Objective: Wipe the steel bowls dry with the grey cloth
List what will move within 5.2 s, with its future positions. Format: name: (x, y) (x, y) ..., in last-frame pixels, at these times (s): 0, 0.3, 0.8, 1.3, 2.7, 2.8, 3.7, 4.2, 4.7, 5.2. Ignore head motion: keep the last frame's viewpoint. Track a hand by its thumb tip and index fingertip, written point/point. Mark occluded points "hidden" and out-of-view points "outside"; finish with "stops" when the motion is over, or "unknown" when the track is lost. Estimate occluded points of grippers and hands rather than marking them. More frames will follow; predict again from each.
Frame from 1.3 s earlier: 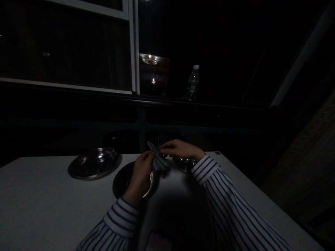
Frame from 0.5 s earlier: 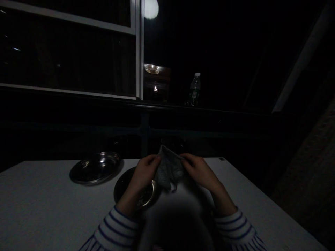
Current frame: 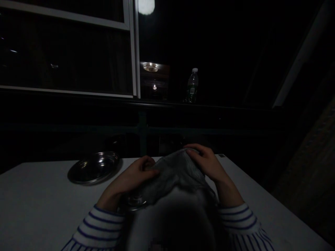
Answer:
grey cloth: (172, 174) (170, 182) (161, 179) (166, 175) (164, 181) (165, 180) (167, 165) (177, 172) (169, 178) (163, 166)
left hand: (161, 171)/(159, 167) (168, 169)/(169, 177) (153, 152)/(155, 152) (155, 156)/(155, 160) (149, 154)/(153, 160) (146, 153)/(149, 159) (142, 154)/(142, 158) (163, 171)/(159, 158) (164, 163)/(167, 170) (159, 156)/(164, 159)
right hand: (187, 150)/(182, 148) (179, 152)/(175, 148) (179, 154)/(180, 167) (174, 156)/(172, 160) (181, 160)/(177, 155) (186, 157)/(183, 151) (196, 151)/(192, 151) (195, 144)/(193, 144) (186, 155)/(179, 150) (163, 198)/(156, 188)

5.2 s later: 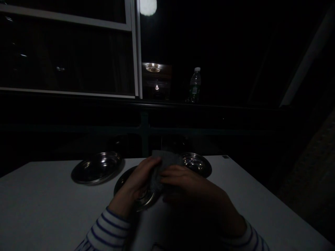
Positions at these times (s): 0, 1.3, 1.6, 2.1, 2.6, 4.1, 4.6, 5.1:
grey cloth: (164, 167) (167, 182) (176, 182) (182, 172) (183, 175) (177, 171) (161, 178) (151, 170)
deep steel bowl: (137, 188) (137, 188) (137, 188) (139, 185) hidden (160, 173) (147, 172) (143, 169)
left hand: (161, 157)/(165, 160) (161, 162)/(163, 159) (165, 175)/(166, 171) (155, 206)/(152, 201) unknown
right hand: (164, 201)/(157, 189) (175, 169)/(169, 164) (174, 169)/(171, 166) (183, 160)/(180, 157) (184, 159)/(183, 158) (176, 158)/(175, 157) (163, 169)/(155, 158) (149, 178)/(144, 166)

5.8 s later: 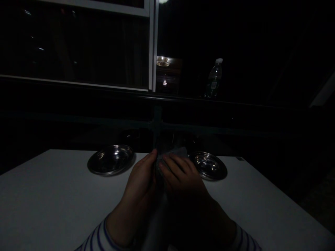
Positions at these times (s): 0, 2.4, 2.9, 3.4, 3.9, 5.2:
grey cloth: (171, 159) (177, 160) (176, 162) (176, 160) (175, 166) (176, 162)
deep steel bowl: (163, 162) (170, 160) (169, 165) (169, 161) hidden (170, 158)
left hand: (160, 152)/(164, 152) (166, 153)/(169, 159) (168, 154)/(172, 164) (166, 154)/(171, 162) unknown
right hand: (165, 176)/(159, 165) (168, 176)/(164, 167) (174, 171)/(169, 160) (169, 176)/(164, 168) (179, 167)/(174, 155) (169, 176)/(164, 169)

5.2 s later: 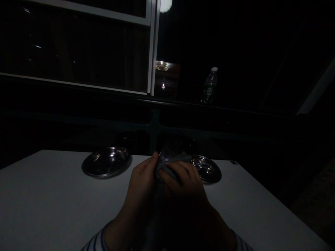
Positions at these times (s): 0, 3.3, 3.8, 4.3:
right hand: (165, 179)/(160, 171) (158, 186)/(153, 179) stops

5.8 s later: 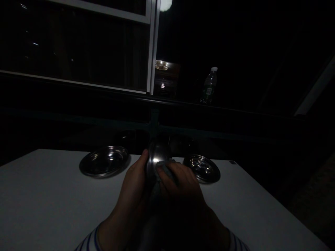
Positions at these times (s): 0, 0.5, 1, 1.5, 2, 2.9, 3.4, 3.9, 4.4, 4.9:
grey cloth: (167, 170) (167, 172) (167, 173) (168, 171) (158, 167) (162, 163) (161, 168) (156, 171) (157, 171) (161, 168)
deep steel bowl: hidden (162, 162) (162, 164) (163, 162) (153, 169) (156, 166) (155, 169) (156, 163) (157, 162) (159, 165)
right hand: (164, 179)/(160, 169) (164, 181)/(160, 170) (165, 181)/(161, 169) (164, 182)/(160, 168) (155, 176)/(152, 162) (160, 170)/(157, 157) (159, 170)/(154, 159) (152, 179)/(147, 173) (153, 177)/(147, 168) (159, 176)/(153, 166)

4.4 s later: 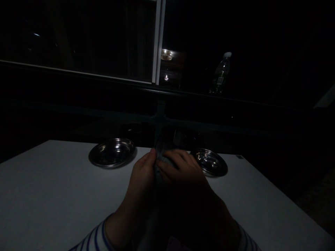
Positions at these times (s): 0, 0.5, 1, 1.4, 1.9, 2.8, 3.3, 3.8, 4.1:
grey cloth: (165, 163) (169, 160) (168, 160) (175, 159) (176, 160) (171, 161) (168, 163) (170, 156) (170, 155)
deep steel bowl: (166, 155) (168, 157) (168, 156) (170, 164) (171, 165) (165, 155) (164, 159) (161, 153) (161, 152)
left hand: (161, 148)/(165, 154) (165, 151)/(171, 155) (162, 146)/(167, 156) (167, 150)/(168, 166) (166, 152)/(166, 163) (159, 151)/(163, 153) (165, 159)/(166, 157) (155, 148)/(157, 151) (151, 144)/(159, 152)
right hand: (161, 169)/(155, 160) (168, 168)/(161, 158) (166, 168)/(160, 158) (179, 158)/(173, 147) (180, 156)/(176, 145) (160, 181)/(154, 171) (167, 166)/(162, 153) (156, 181)/(150, 175) (160, 178)/(153, 170)

